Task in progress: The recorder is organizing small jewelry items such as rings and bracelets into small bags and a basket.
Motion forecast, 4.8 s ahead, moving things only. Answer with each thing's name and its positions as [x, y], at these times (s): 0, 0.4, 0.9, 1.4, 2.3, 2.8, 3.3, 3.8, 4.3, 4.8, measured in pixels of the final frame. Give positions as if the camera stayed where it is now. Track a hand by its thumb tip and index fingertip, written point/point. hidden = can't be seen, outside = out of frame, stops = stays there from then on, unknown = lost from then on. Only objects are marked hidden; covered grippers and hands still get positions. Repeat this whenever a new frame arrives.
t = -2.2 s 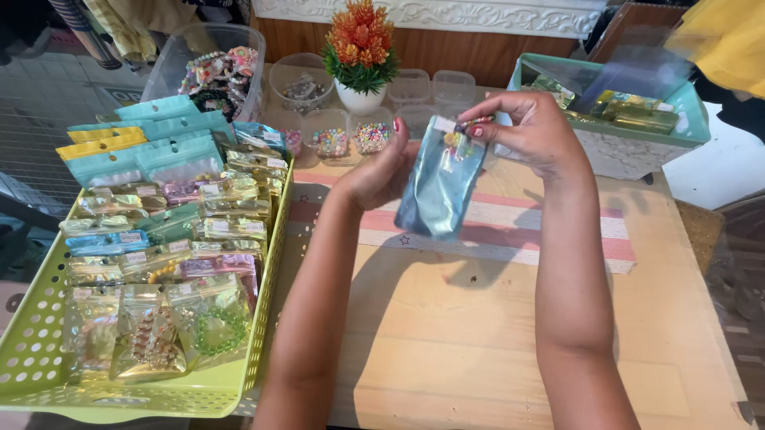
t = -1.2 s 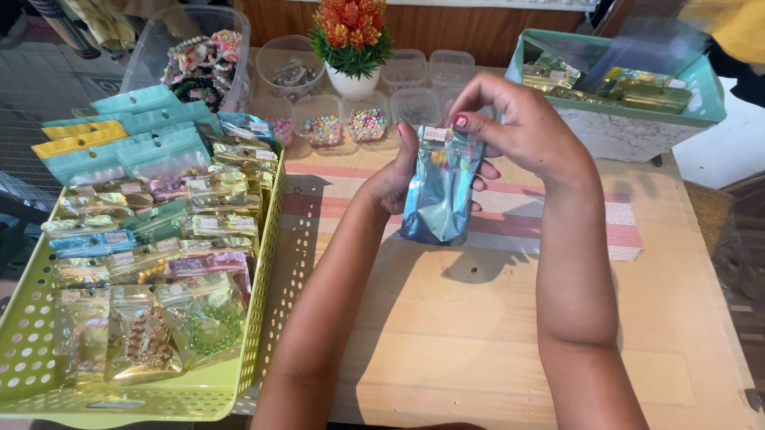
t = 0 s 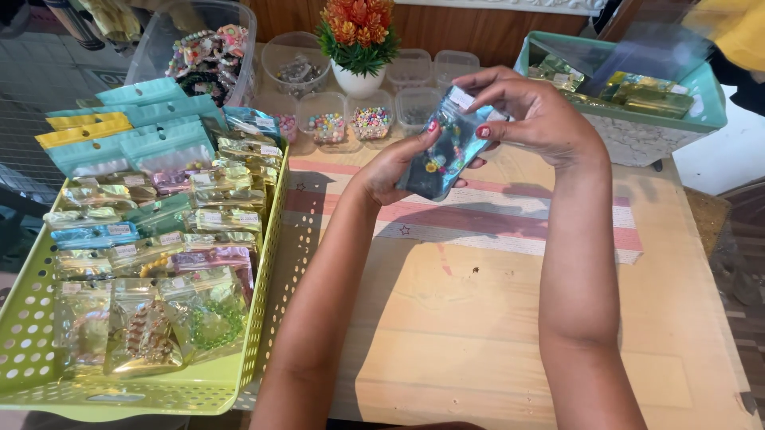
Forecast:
blue foil zip pouch: [447, 146] [449, 147] [455, 129] [455, 131] [448, 139] [441, 161] [448, 133] [441, 141] [441, 134] [432, 113]
multicolored bead bracelet: [440, 153] [441, 157] [449, 134] [447, 137] [440, 143] [429, 177] [442, 139] [438, 149] [434, 144] [423, 123]
left hand: [433, 123]/[471, 136] [431, 115]/[474, 132] [450, 141]/[455, 138] [453, 153]/[443, 123] [449, 160]/[443, 136] [452, 163]/[448, 145] [449, 155]/[453, 115] [454, 125]/[434, 110] [443, 111]/[430, 107] [431, 76]/[408, 58]
right hand: [479, 133]/[471, 109] [467, 147]/[459, 133] [465, 124]/[474, 111] [471, 136]/[479, 125] [466, 139]/[459, 125] [459, 159]/[450, 149] [465, 117]/[475, 96] [452, 123]/[469, 92] [458, 119]/[471, 97] [465, 79]/[441, 85]

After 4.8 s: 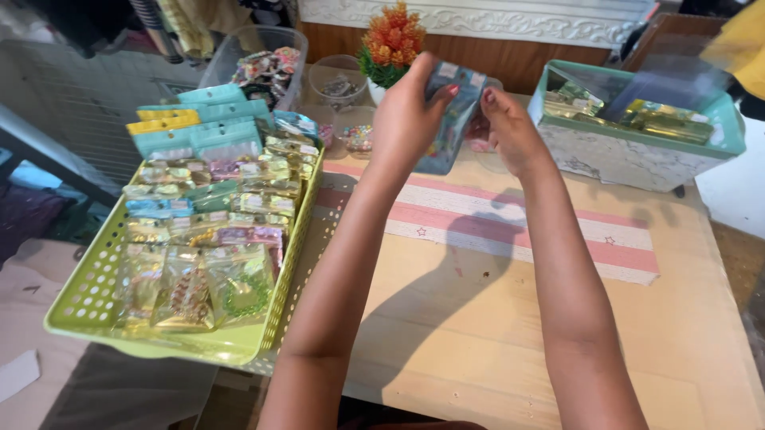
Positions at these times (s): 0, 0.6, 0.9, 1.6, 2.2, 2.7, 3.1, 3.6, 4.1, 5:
blue foil zip pouch: [453, 118] [222, 181] [74, 304] [122, 315] [137, 301] stops
multicolored bead bracelet: [447, 131] [244, 180] [99, 300] [137, 318] [140, 310] [142, 303] stops
left hand: [455, 88]/[436, 72] [236, 150]/[233, 109] [83, 276]/[83, 242] [145, 343]/[157, 239] [165, 324]/[152, 229] [177, 144]/[122, 130] [184, 152]/[121, 108] [207, 279]/[190, 178] [173, 298]/[182, 214] [207, 245]/[223, 203]
right hand: [488, 94]/[466, 98] [427, 159]/[424, 158] [427, 161]/[425, 159] [429, 160]/[428, 160] stops

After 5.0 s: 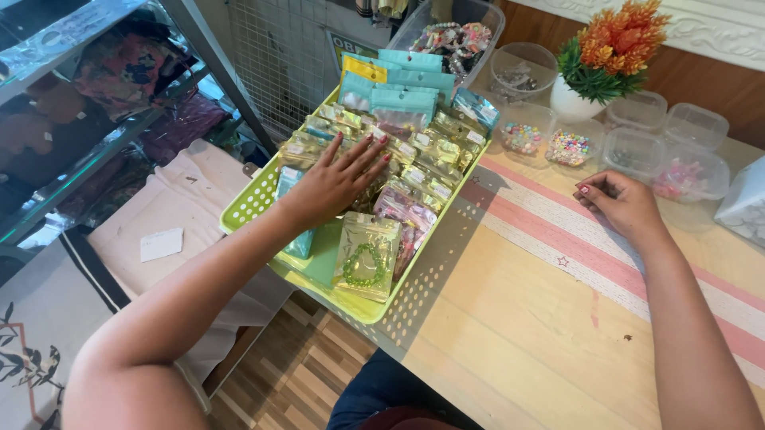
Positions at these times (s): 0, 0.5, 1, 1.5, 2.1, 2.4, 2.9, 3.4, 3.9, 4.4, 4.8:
gold foil zip pouch: hidden hidden hidden hidden hidden hidden hidden hidden outside [593, 244] [591, 237]
left hand: [356, 187]/[386, 155] [341, 216]/[373, 169] [380, 251]/[430, 235] [378, 276]/[427, 227] [468, 212]/[481, 192] [621, 205]/[635, 191] [625, 229]/[623, 218] [619, 232]/[623, 222] [623, 231]/[626, 224] [575, 171]/[652, 221] [577, 183]/[629, 202]
right hand: [586, 189]/[582, 188] [587, 189]/[583, 188] [585, 190]/[582, 189] [582, 190]/[579, 187] [573, 191]/[572, 190] [625, 176]/[627, 168] outside outside outside [610, 205]/[603, 190] [610, 202]/[611, 199]

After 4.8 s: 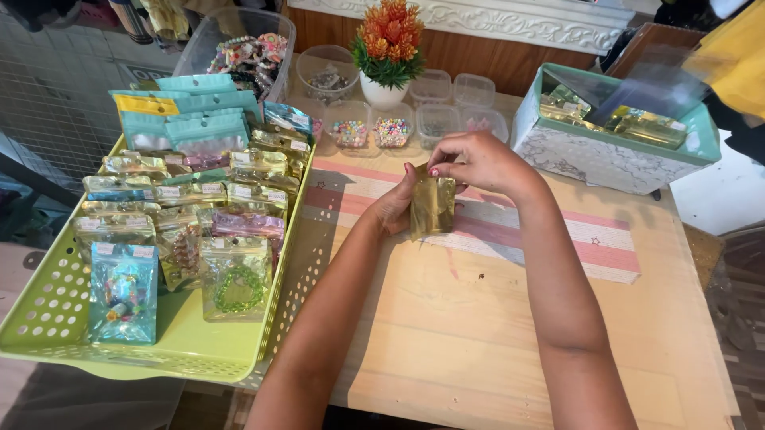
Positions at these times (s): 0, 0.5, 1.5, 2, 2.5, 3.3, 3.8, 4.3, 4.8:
gold foil zip pouch: [433, 205] [435, 209] [428, 201] [432, 187] [430, 188] [431, 193] [422, 196] [426, 200] [428, 201]
black bead bracelet: hidden hidden hidden hidden hidden hidden [432, 85] [465, 148] [457, 139]
left hand: [404, 163]/[453, 164] [419, 177]/[457, 175] [411, 162]/[461, 180] [400, 130]/[430, 150] [291, 38]/[289, 32] [238, 16]/[237, 26] [421, 55]/[422, 47] [469, 129]/[467, 117] [462, 119]/[458, 109]
right hand: [432, 173]/[433, 169] [437, 189]/[434, 187] [463, 189]/[457, 184] [461, 171]/[461, 166] [460, 172]/[459, 166] [460, 176]/[458, 172] [449, 187]/[440, 171] [452, 197]/[441, 175] [454, 197]/[438, 172]

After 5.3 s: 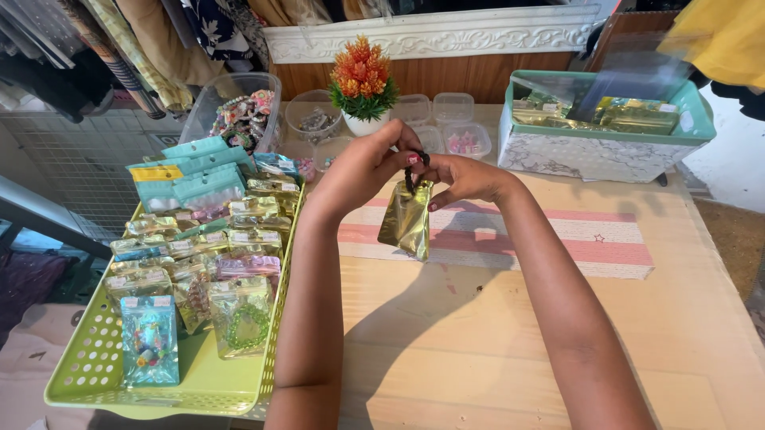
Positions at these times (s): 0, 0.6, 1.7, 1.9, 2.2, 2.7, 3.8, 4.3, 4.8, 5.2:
gold foil zip pouch: [406, 219] [410, 204] [430, 178] [428, 175] [427, 157] [425, 166] [427, 177] [428, 163] [294, 183] [175, 298]
black bead bracelet: [415, 172] [412, 207] [427, 182] [426, 182] [422, 168] [423, 173] [431, 183] [430, 168] [301, 187] [180, 301]
left hand: [411, 159]/[411, 150] [419, 162]/[412, 144] [432, 186]/[418, 160] [426, 178]/[421, 162] [421, 155]/[419, 132] [417, 149]/[407, 143] [428, 156]/[422, 153] [427, 142]/[419, 133] [303, 157]/[284, 147] [158, 283]/[149, 272]
right hand: [431, 211]/[411, 181] [432, 204]/[406, 143] [446, 177]/[446, 164] [444, 172]/[443, 162] [441, 158]/[446, 115] [436, 160]/[440, 144] [440, 159]/[443, 150] [445, 151]/[443, 144] [419, 202]/[409, 194] [417, 201]/[409, 199]

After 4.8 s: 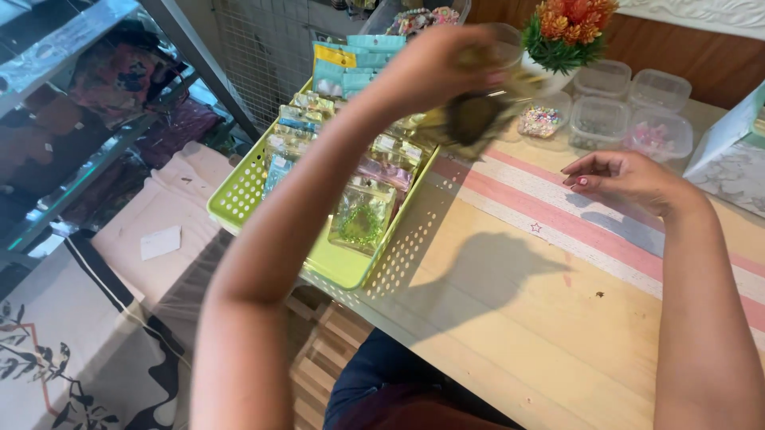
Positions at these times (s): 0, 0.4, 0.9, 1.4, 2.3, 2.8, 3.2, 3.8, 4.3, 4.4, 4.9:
gold foil zip pouch: [473, 110] [314, 177] [321, 197] [317, 206] stops
black bead bracelet: [471, 118] [313, 181] [325, 202] [320, 212] stops
gold foil zip pouch with white label: hidden hidden hidden hidden hidden hidden hidden outside outside outside [591, 183]
left hand: [504, 84]/[487, 66] [310, 156]/[306, 145] [313, 191]/[319, 167] [312, 231]/[337, 175] [520, 167]/[539, 148] [623, 186]/[614, 182] [626, 186]/[623, 183] [626, 187]/[622, 184] [629, 186]/[626, 182] [628, 185]/[623, 182] [556, 118]/[647, 158]
right hand: [579, 185]/[568, 171] [576, 183]/[563, 177] [579, 183]/[568, 177] [581, 182]/[570, 177] [614, 169]/[606, 161] outside outside outside outside outside [627, 144]/[626, 141]

